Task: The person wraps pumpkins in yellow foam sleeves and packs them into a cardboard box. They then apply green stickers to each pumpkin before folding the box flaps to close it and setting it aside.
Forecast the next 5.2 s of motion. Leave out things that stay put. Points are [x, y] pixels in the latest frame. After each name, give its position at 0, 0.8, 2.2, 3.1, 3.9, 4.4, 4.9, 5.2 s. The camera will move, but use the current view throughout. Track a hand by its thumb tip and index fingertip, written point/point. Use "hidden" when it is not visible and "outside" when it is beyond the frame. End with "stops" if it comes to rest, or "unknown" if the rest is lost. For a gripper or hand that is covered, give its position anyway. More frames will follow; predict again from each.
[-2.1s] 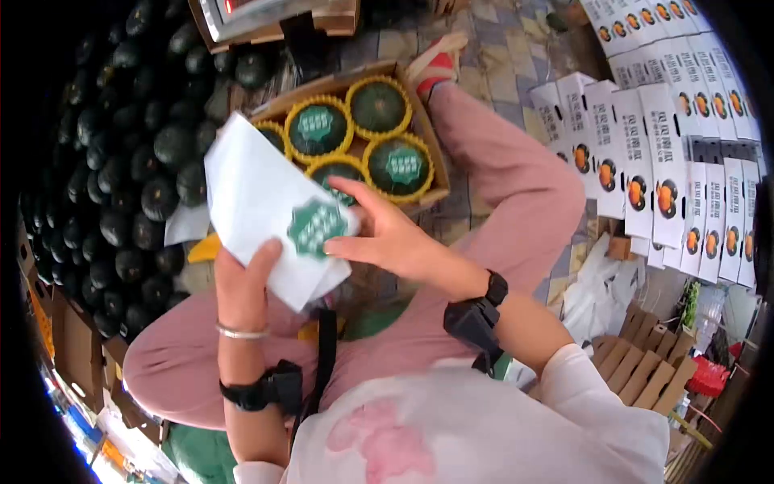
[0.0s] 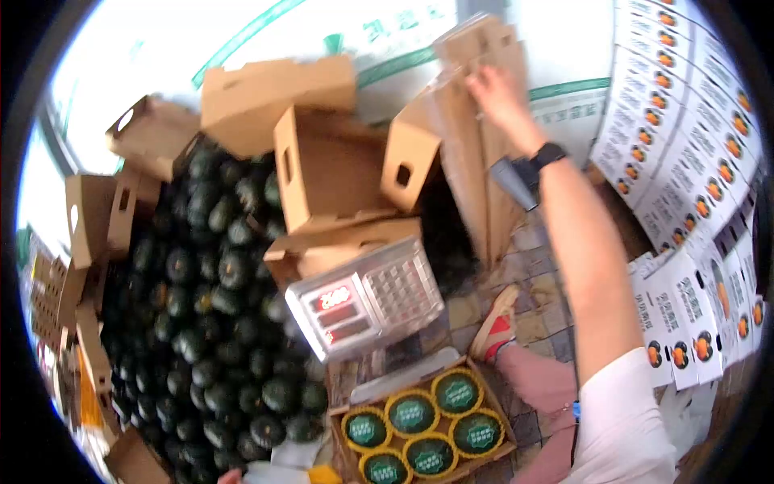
white printed box lid: [481, 133] hidden hidden outside outside outside [431, 435] [434, 436]
left hand: [239, 483]/[238, 472] outside unknown
right hand: [467, 80]/[484, 67] [667, 82]/[653, 80] unknown

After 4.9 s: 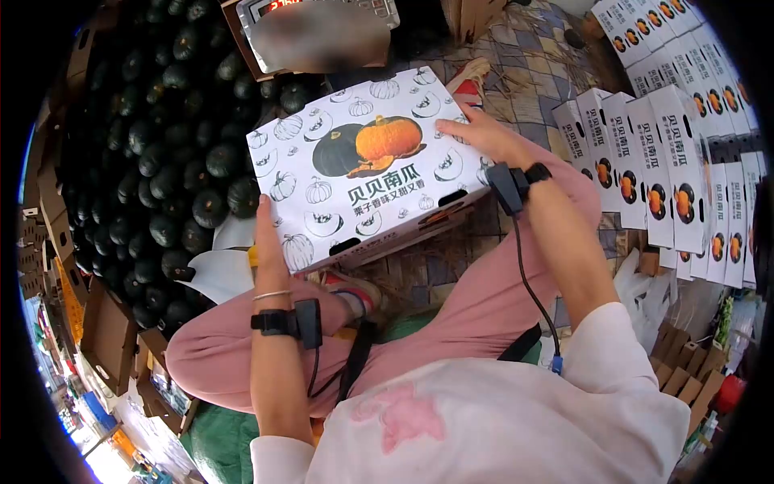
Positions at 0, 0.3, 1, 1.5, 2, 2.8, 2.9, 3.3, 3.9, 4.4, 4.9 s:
cardboard box of sleeved pumpkins: [405, 237] [405, 237] [405, 237] [405, 237] [392, 234] [377, 231] [389, 235] hidden hidden hidden hidden
white printed box lid: [366, 163] [370, 165] [300, 160] [400, 121] [381, 167] [366, 169] [368, 166] [610, 139] hidden hidden hidden
open brown cardboard box: [239, 42] [239, 42] [239, 42] [239, 42] [239, 42] [239, 42] [239, 42] [239, 42] [239, 42] [272, 25] [277, 28]
left hand: [264, 196]/[285, 186] [263, 192]/[286, 184] [196, 214]/[169, 147] [175, 184]/[170, 166] [247, 187]/[282, 184] [281, 184]/[294, 186] [280, 179]/[299, 180] [384, 50]/[432, 45] [126, 195]/[128, 190] [257, 54]/[238, 56] [254, 56]/[247, 53]
right hand: [440, 127]/[441, 111] [444, 137]/[446, 111] [509, 71]/[521, 24] [537, 92]/[510, 84] [465, 130]/[457, 126] [431, 136]/[444, 132] [432, 134]/[444, 132] [696, 203]/[708, 192] [724, 222]/[733, 212] [522, 174]/[527, 162] [447, 173]/[448, 165]

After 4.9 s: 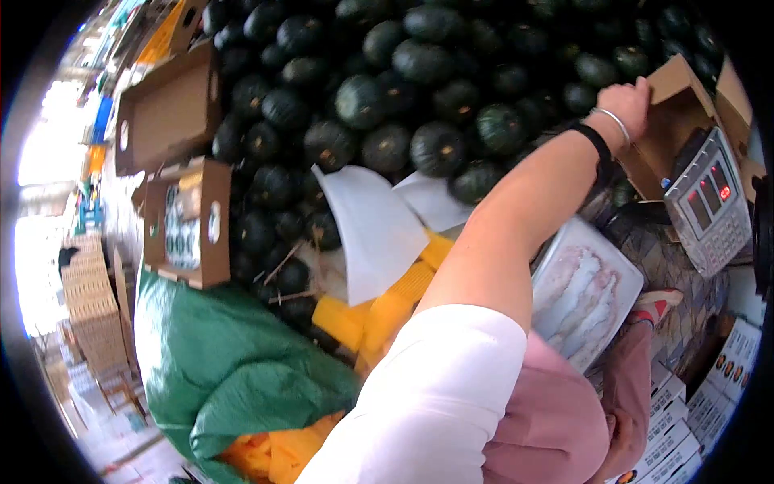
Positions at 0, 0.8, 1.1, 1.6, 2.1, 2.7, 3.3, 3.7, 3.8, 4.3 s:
open brown cardboard box: [671, 127] [610, 70] [471, 204] [582, 312] stops
green pumpkin with a light green patch: hidden hidden hidden hidden [290, 327] [314, 325] [577, 319] [561, 343] [549, 342] [549, 338]
green pumpkin with an orange patch: hidden hidden hidden hidden [323, 393] [327, 391] [332, 389] [341, 407] [330, 410] [378, 318]
large green woven sack: [230, 363] [230, 363] [230, 363] [213, 374] [203, 376] stops
right hand: [615, 416]/[619, 408] [588, 357]/[594, 343] [604, 322]/[617, 295] [617, 366]/[630, 350] [632, 347]/[643, 331] [396, 350]/[399, 298] [574, 319]/[593, 285] [611, 333]/[565, 299] [594, 336]/[544, 307] [596, 336]/[545, 306]

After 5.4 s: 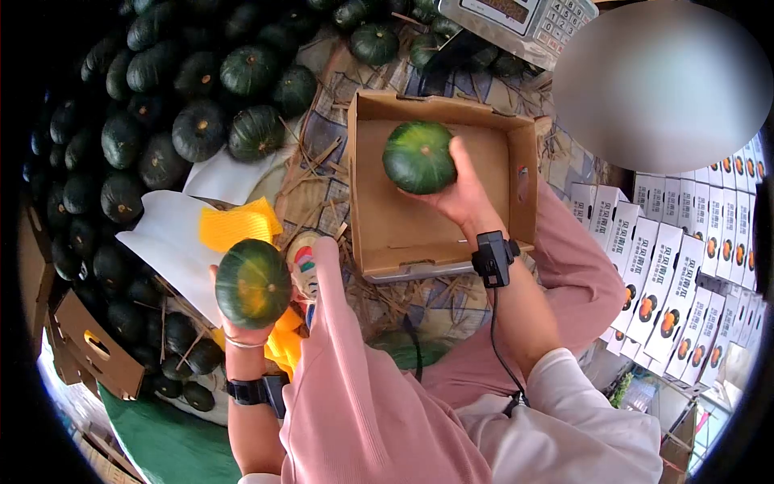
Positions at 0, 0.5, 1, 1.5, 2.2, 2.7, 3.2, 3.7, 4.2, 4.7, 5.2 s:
green pumpkin with a light green patch: [420, 157] [380, 146] stops
green pumpkin with an orange patch: [253, 283] [293, 246] [400, 202] [378, 228] [378, 228] [378, 228] [375, 232] hidden hidden hidden [452, 202]
dark green pumpkin: hidden hidden hidden hidden [198, 315] [453, 158] [445, 142] stops
dark green pumpkin: hidden hidden hidden [122, 374] [122, 374] [176, 338] [183, 318] [392, 231] [363, 249] [367, 233] [371, 218]
dark green pumpkin: hidden hidden hidden hidden hidden [215, 375] [215, 375] [220, 367] [223, 360] [327, 258] [501, 148]
dark green pumpkin: hidden hidden hidden [171, 371] [171, 371] [171, 371] [171, 371] [171, 371] [171, 371] [179, 363] [210, 307]
left hand: [208, 270]/[253, 250] [284, 260]/[269, 212] [353, 228]/[331, 185] [152, 234]/[136, 224] [169, 334]/[184, 294] [202, 331]/[169, 322] [182, 306]/[210, 253] [228, 285]/[242, 277] [241, 358]/[210, 354] [168, 351]/[163, 370] [183, 322]/[193, 289]
right hand: [454, 139]/[424, 136] [425, 152]/[427, 142] [402, 230]/[410, 186] [442, 234]/[436, 217] [268, 257]/[247, 247] [445, 169]/[465, 130] [394, 234]/[390, 196] [407, 219]/[406, 187] [368, 234]/[361, 203] [291, 287]/[277, 235] [495, 169]/[501, 144]

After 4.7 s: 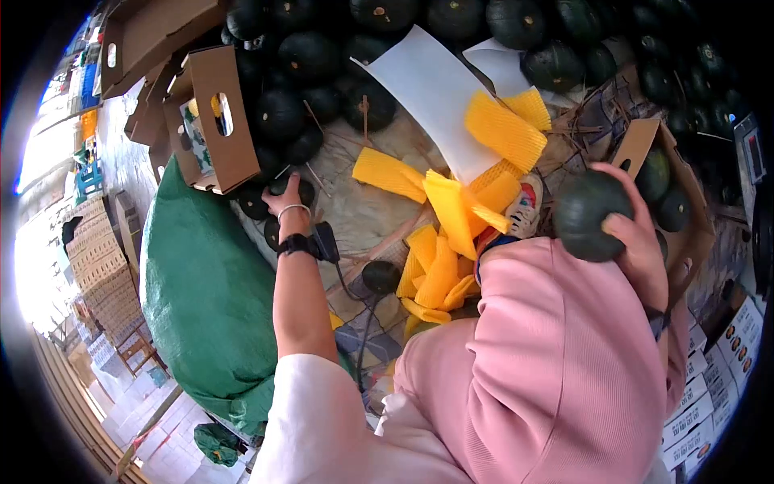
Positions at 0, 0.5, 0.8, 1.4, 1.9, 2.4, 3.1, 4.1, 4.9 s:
dark green pumpkin: [593, 215] [688, 237] [677, 241] stops
dark green pumpkin: [291, 191] [425, 166] [667, 239] [660, 267] [646, 274] stops
cardboard box holding sticker sheets and a phone: [209, 121] [209, 121] [209, 121] [209, 121] [209, 126] [280, 103] [293, 160] stops
large green woven sack: [208, 296] [208, 296] [208, 296] [208, 296] [208, 296] [208, 296] [218, 355] [209, 400] [209, 400]
bunch of yellow foam sleeves: hidden hidden hidden hidden hidden hidden [288, 423] [314, 344] [319, 333]
left hand: [295, 173]/[267, 187] [402, 156]/[425, 136] [676, 246]/[667, 182] [450, 176]/[450, 167] [237, 141]/[224, 137] [345, 5]/[332, 18] [277, 389]/[291, 374] [298, 338]/[271, 329] [289, 347]/[300, 336]
right hand: [612, 222]/[600, 170] [679, 247]/[692, 234] [679, 267]/[706, 226] [654, 276]/[680, 255] [612, 264]/[615, 254] [606, 253]/[608, 240] [668, 289]/[673, 269] [669, 334]/[674, 321] [344, 383]/[340, 325]

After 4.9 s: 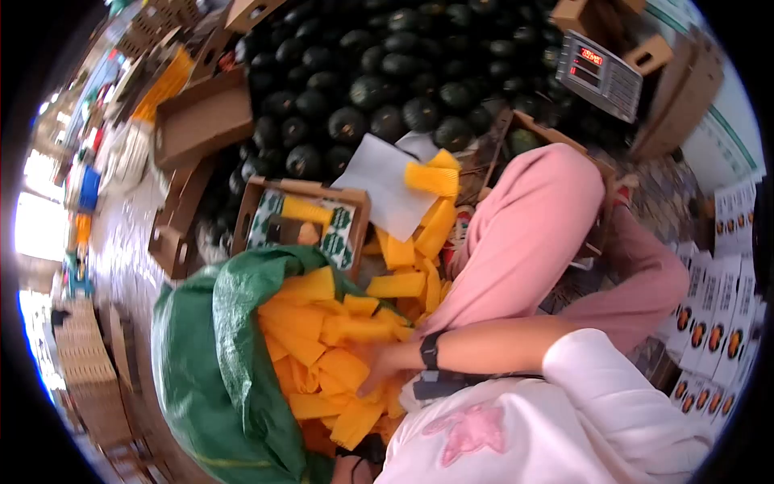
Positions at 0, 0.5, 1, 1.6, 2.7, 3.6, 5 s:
bunch of yellow foam sleeves: [333, 357] [347, 372] [546, 258] [527, 257] [547, 258] stops
yellow foam sleeve: hidden hidden hidden hidden [535, 242] [558, 253] [553, 237]
left hand: [303, 390]/[313, 388] [279, 281]/[285, 273] [507, 272]/[492, 265] [508, 182]/[486, 172] [534, 226]/[523, 224] [558, 241]/[554, 253] [543, 229]/[550, 207]
right hand: [363, 394]/[351, 348] [364, 406]/[314, 343] [572, 275]/[550, 203] [562, 286]/[561, 282] [577, 239]/[583, 221] [573, 236]/[579, 224] [582, 244]/[583, 240]

